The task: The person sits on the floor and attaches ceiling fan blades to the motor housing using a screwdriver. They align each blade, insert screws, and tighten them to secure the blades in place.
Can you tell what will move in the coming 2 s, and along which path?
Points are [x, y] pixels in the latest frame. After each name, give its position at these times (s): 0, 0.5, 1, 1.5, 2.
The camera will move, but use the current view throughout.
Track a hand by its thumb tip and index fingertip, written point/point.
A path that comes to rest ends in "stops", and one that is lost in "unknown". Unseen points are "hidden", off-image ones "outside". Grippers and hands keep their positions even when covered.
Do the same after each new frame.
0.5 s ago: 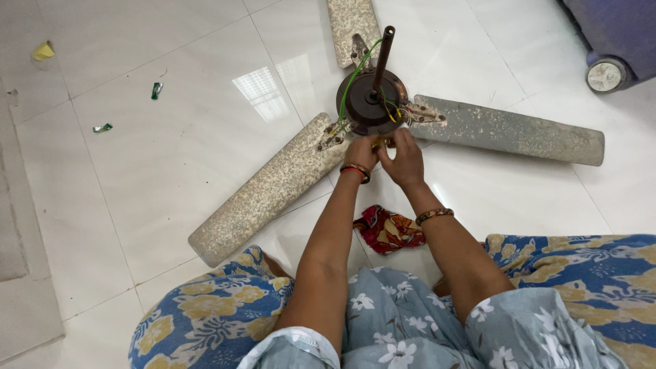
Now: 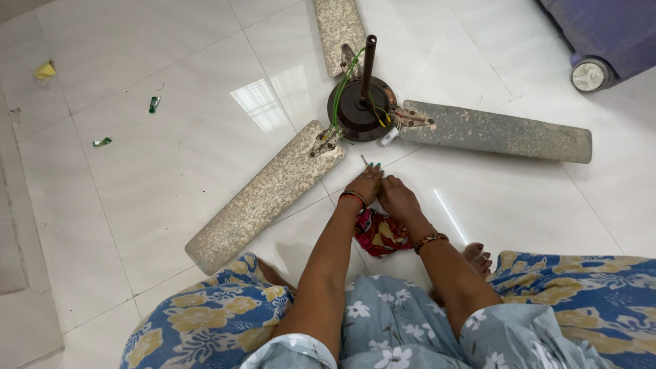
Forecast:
left hand: [372, 189]/[381, 172] [356, 83]/[355, 120] [343, 83]/[346, 120] stops
right hand: [380, 198]/[384, 188] [387, 74]/[385, 123] [379, 81]/[379, 125] [377, 80]/[371, 117] [376, 82]/[372, 118]

